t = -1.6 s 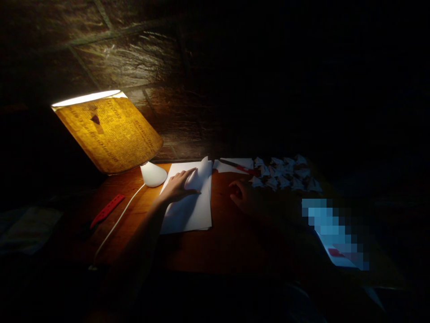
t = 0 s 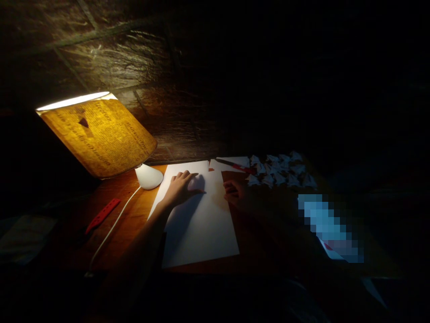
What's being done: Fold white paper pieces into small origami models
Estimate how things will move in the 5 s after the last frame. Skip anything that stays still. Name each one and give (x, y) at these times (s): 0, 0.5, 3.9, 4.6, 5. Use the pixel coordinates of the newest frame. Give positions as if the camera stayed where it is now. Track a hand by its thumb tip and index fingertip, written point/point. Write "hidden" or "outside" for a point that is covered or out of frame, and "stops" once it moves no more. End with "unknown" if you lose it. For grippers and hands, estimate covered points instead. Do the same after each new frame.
white paper sheet: (200, 214) (202, 216) (220, 198) (220, 186) (220, 184)
right hand: (222, 197)/(222, 187) (222, 197)/(223, 185) (236, 179)/(238, 180) (241, 175)/(241, 177) (242, 175)/(243, 176)

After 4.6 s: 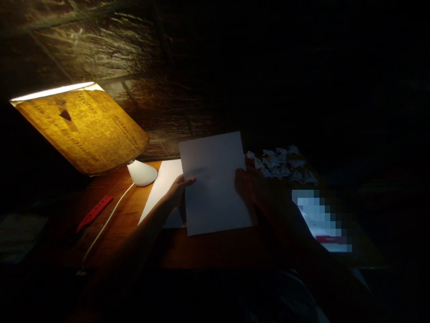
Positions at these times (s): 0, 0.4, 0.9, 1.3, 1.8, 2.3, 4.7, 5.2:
left hand: (198, 180)/(199, 176) (198, 179)/(198, 172) (196, 177)/(197, 170) (194, 178)/(197, 176) (182, 178)/(200, 170) (194, 179)/(198, 174) (183, 170)/(190, 161) (197, 180)/(193, 162)

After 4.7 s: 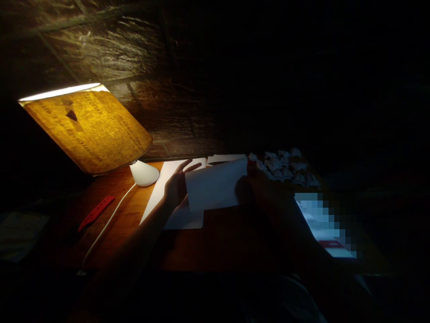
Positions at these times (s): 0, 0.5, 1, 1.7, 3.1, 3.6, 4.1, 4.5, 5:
white paper sheet: (217, 185) (223, 178) (218, 176) (216, 177) (215, 171) (215, 171) (215, 175) (223, 197) (226, 195)
left hand: (185, 171)/(193, 162) (199, 181)/(195, 164) (201, 180)/(195, 167) (202, 179)/(194, 170) (202, 179)/(196, 177) (201, 179)/(194, 175) (197, 179)/(195, 171) (204, 189)/(205, 182) (213, 178)/(212, 172)

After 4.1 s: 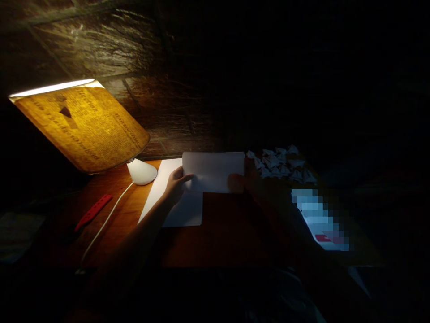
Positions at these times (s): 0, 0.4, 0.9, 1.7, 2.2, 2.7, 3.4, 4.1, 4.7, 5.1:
white paper sheet: (213, 172) (221, 194) (224, 192) (224, 164) stops
left hand: (195, 177)/(193, 169) (203, 186)/(204, 180) (211, 175)/(210, 170) (214, 170)/(210, 168) (213, 172)/(210, 175) (212, 171)/(210, 170) (213, 170)/(210, 175) (215, 171)/(210, 178) stops

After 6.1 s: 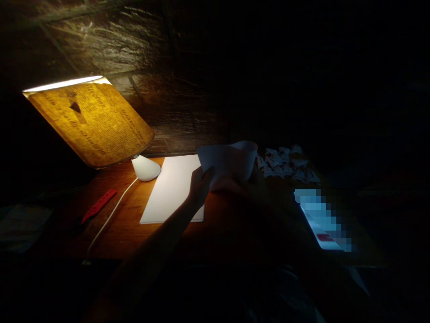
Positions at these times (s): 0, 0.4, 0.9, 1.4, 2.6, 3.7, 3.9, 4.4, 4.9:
white paper sheet: (228, 165) (228, 165) (227, 165) (227, 165) (228, 181) (235, 190) stops
left hand: (218, 167)/(212, 176) (218, 167)/(213, 176) (218, 167)/(213, 175) (218, 167)/(214, 174) (221, 172)/(218, 175) (227, 176)/(225, 178) stops
right hand: (232, 173)/(234, 166) (232, 173)/(234, 167) (232, 174)/(233, 167) (232, 174)/(233, 168) (236, 167)/(237, 164) (247, 160)/(248, 166) (247, 160)/(247, 165) (250, 156)/(251, 166) (255, 153)/(261, 168)

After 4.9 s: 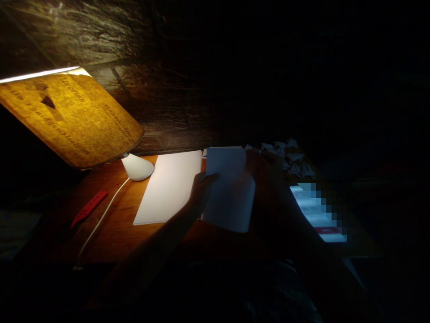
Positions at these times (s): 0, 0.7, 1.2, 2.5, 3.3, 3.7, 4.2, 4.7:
white paper sheet: (228, 188) (224, 182) (220, 176) (206, 163) (198, 160) (196, 158) (194, 156) (220, 176)
left hand: (222, 175)/(220, 177) (216, 170)/(213, 176) (211, 167)/(208, 170) (195, 160)/(192, 163) (187, 158)/(184, 162) (186, 157)/(183, 160) (183, 156)/(180, 159) (209, 167)/(207, 170)
right hand: (249, 149)/(256, 164) (233, 159)/(232, 166) (225, 165)/(227, 168) (222, 172)/(225, 177) (223, 171)/(230, 182) (223, 171)/(231, 183) (224, 170)/(231, 182) (226, 165)/(225, 171)

